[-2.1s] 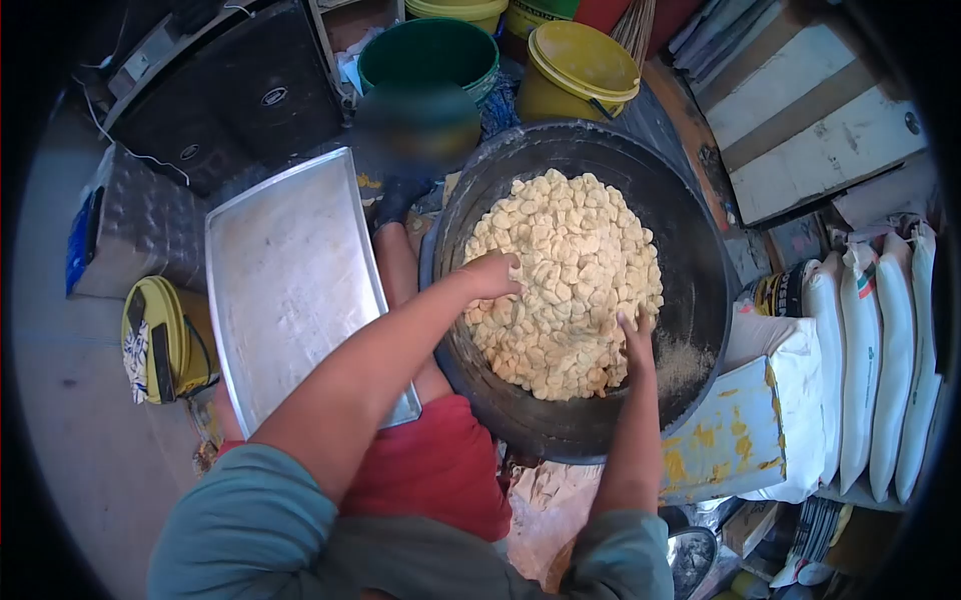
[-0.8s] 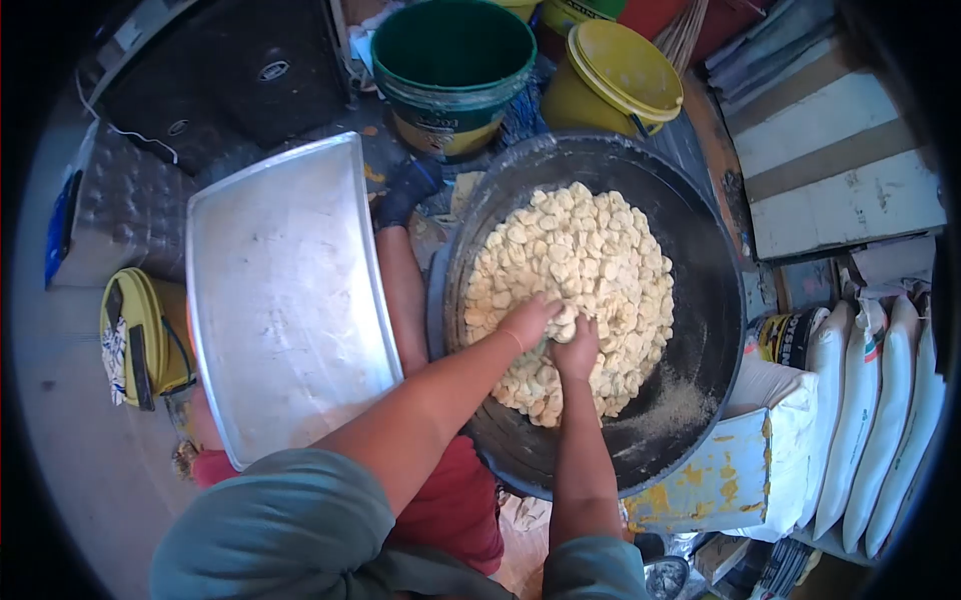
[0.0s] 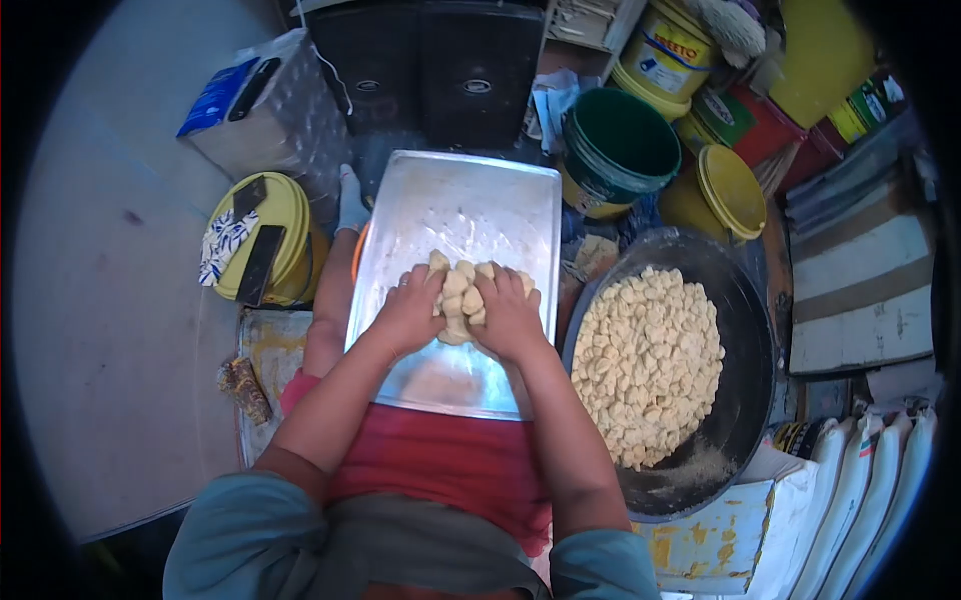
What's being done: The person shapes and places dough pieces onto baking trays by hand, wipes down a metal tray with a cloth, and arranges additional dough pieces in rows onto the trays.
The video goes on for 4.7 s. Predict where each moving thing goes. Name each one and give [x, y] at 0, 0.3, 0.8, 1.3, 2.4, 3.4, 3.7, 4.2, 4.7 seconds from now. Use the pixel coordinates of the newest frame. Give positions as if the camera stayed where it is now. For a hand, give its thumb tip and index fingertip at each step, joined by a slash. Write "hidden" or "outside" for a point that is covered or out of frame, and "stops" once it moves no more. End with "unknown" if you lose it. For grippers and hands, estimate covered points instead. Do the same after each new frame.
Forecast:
metal baking tray: [458, 273] [458, 273] [433, 297] stops
heap of dough pieces: [463, 297] [434, 320] stops
dough piece: hidden hidden hidden [376, 233] [366, 191] stops
left hand: [440, 324]/[444, 275] [401, 278]/[390, 236] [349, 321]/[329, 281] [390, 246]/[395, 227] [431, 198]/[441, 179] [395, 196]/[400, 177] [393, 201]/[393, 178] [433, 203]/[433, 181] [373, 220]/[375, 207]
right hand: [472, 329]/[475, 275] [518, 282]/[521, 253] [520, 294]/[533, 264] [440, 253]/[435, 241] [473, 203]/[476, 192] [459, 201]/[465, 171] [496, 199]/[499, 182] [449, 259]/[451, 235] [404, 242]/[408, 210]

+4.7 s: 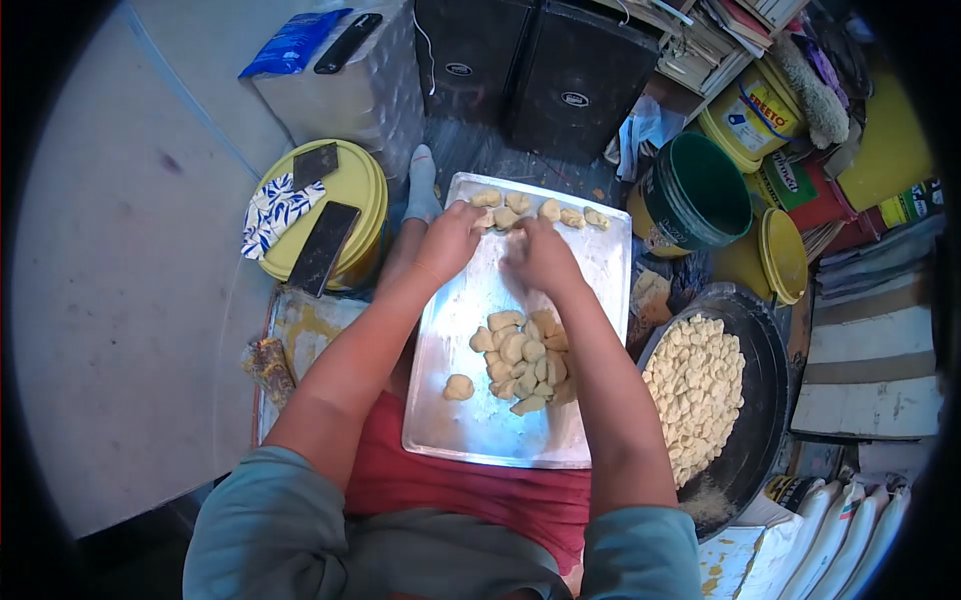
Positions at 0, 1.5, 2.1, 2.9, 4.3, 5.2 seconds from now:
left hand: [482, 231]/[484, 216] [570, 259]/[572, 240] [483, 290]/[485, 280] [497, 261]/[505, 243] [521, 339]/[518, 327] [516, 287]/[514, 267]
right hand: [508, 262]/[517, 227] [597, 251]/[599, 238] [554, 223]/[555, 203] [534, 350]/[522, 327] [594, 277]/[607, 259] [535, 297]/[553, 272]

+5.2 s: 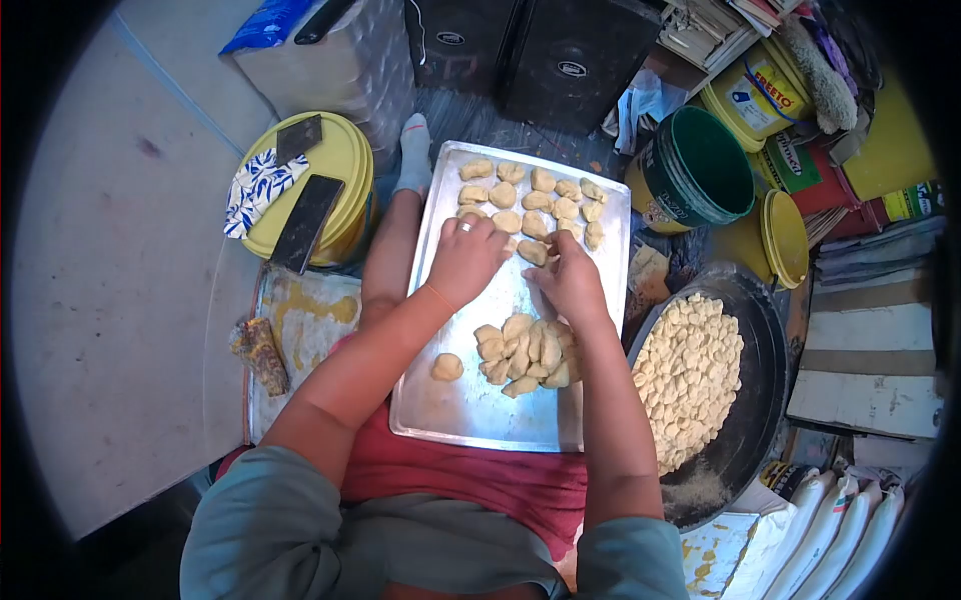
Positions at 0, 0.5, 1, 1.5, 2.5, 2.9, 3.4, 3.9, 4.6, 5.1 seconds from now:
heap of dough pieces: [526, 352] [526, 352] [526, 352] [526, 352] [526, 352] [526, 352] [526, 352] [526, 352] [532, 396] [534, 417]
left hand: [507, 261]/[505, 240] [530, 268]/[538, 247] [560, 264]/[567, 253] [489, 362]/[490, 349] [486, 287]/[494, 269] [521, 290]/[528, 271] [548, 291]/[553, 280] [549, 292]/[552, 280] [496, 384]/[516, 359] [483, 321]/[485, 306]
right hand: [527, 272]/[547, 246] [565, 267]/[569, 258] [591, 274]/[597, 262] [551, 329]/[558, 306] [502, 329]/[510, 312] [542, 297]/[563, 275] [566, 314]/[580, 299] [573, 305]/[579, 295] [561, 378]/[559, 359] [517, 380]/[522, 361]

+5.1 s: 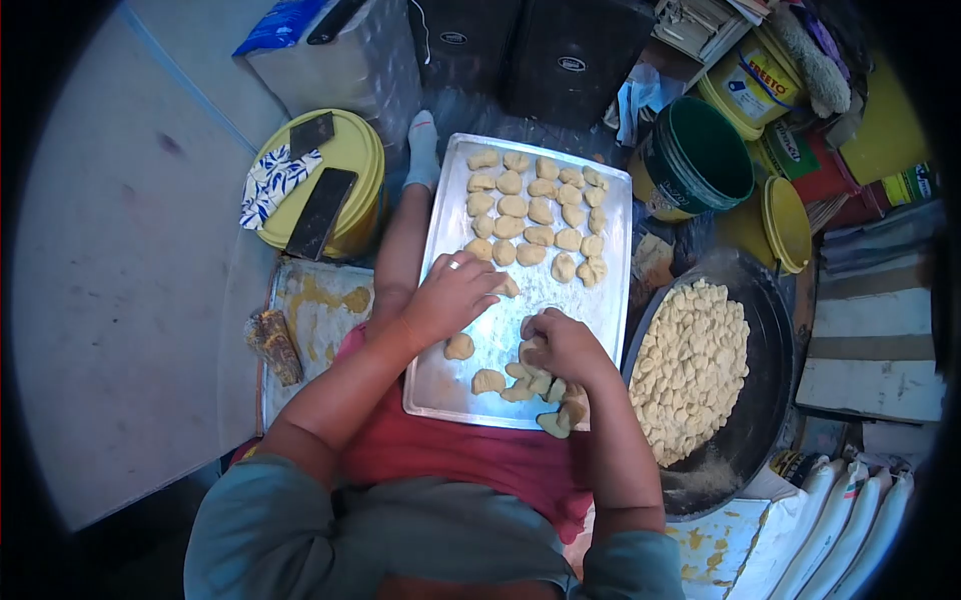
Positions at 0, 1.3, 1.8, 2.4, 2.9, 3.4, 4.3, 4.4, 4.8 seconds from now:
left hand: [493, 299]/[495, 284] [557, 297]/[562, 285] [462, 350]/[474, 329] [503, 317]/[512, 301] [496, 310]/[498, 301] [504, 321]/[515, 301] [555, 323]/[550, 324] [551, 321]/[547, 323] [541, 339]/[546, 321]
right hand: [527, 356]/[531, 339] [603, 308]/[607, 288] [556, 334]/[561, 322] [545, 354]/[552, 331] [550, 326]/[554, 310] [523, 375]/[528, 357] [558, 350]/[575, 339] [577, 354]/[591, 342] [608, 331]/[605, 317]

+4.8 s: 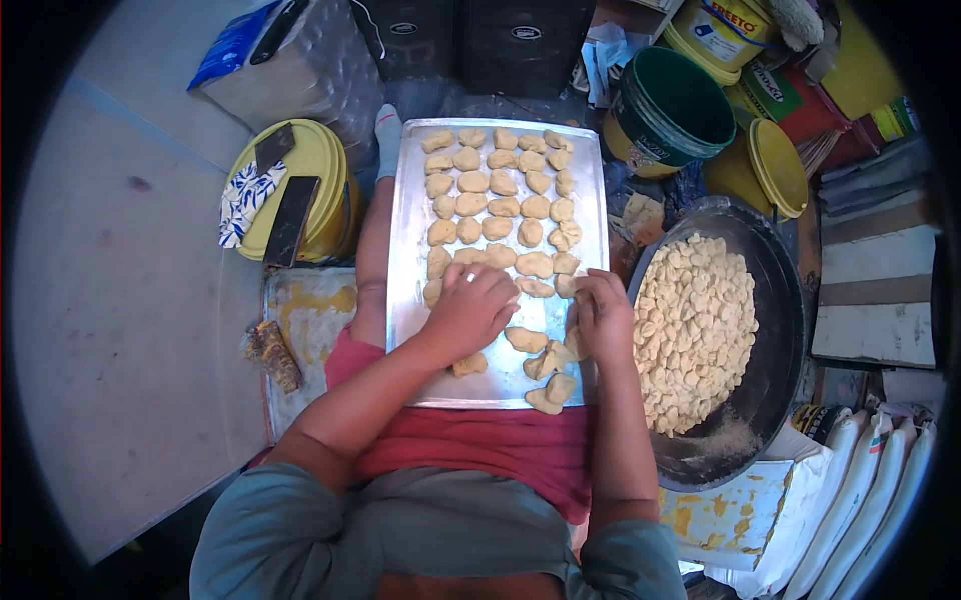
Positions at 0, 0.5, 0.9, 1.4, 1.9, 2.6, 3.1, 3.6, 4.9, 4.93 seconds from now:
dough piece: [470, 363] [446, 323] [445, 322] [440, 320] stops
left hand: [513, 313]/[516, 294] [449, 338]/[452, 318] [441, 337]/[448, 318] [464, 341]/[473, 326] [492, 324]/[497, 317] [530, 324]/[542, 310] [530, 405]/[555, 385] [441, 370]/[444, 355] [505, 378]/[516, 350] [505, 379]/[516, 352]
right hand: [586, 298]/[581, 283] [488, 332]/[480, 320] [508, 298]/[502, 276] [543, 375]/[547, 343] [539, 342]/[552, 321] [571, 336]/[581, 317] [565, 349]/[573, 324] [481, 367]/[476, 350] [665, 364]/[674, 361] [668, 361]/[680, 358]

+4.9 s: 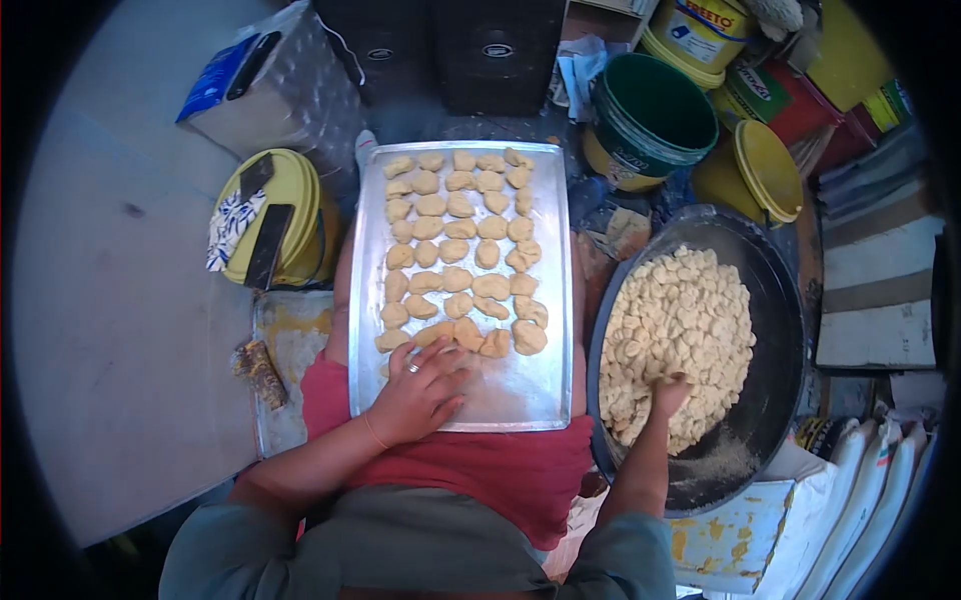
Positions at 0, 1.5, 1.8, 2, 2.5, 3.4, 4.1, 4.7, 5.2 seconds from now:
handful of dough pieces: [671, 379] [427, 431] [411, 416] [416, 418] [457, 401] [438, 430] [410, 427] [385, 411] [347, 424]
dough piece: hidden [460, 412] [465, 367] stops
dough piece: hidden hidden hidden hidden hidden hidden hidden [410, 408] [386, 405]
left hand: [456, 402]/[466, 375] [417, 395]/[443, 392] [399, 398]/[425, 385] [412, 406]/[439, 389] [457, 397]/[476, 373] [438, 417]/[467, 397] [405, 412]/[430, 406] [372, 405]/[404, 387] [342, 418]/[369, 395]
right hand: [655, 381]/[669, 377] [444, 439]/[453, 418] [468, 392]/[465, 373] [439, 428]/[433, 400] [499, 387]/[502, 374] [530, 388]/[526, 370] [528, 258]/[532, 238] [507, 182]/[516, 162] [401, 405]/[398, 394]

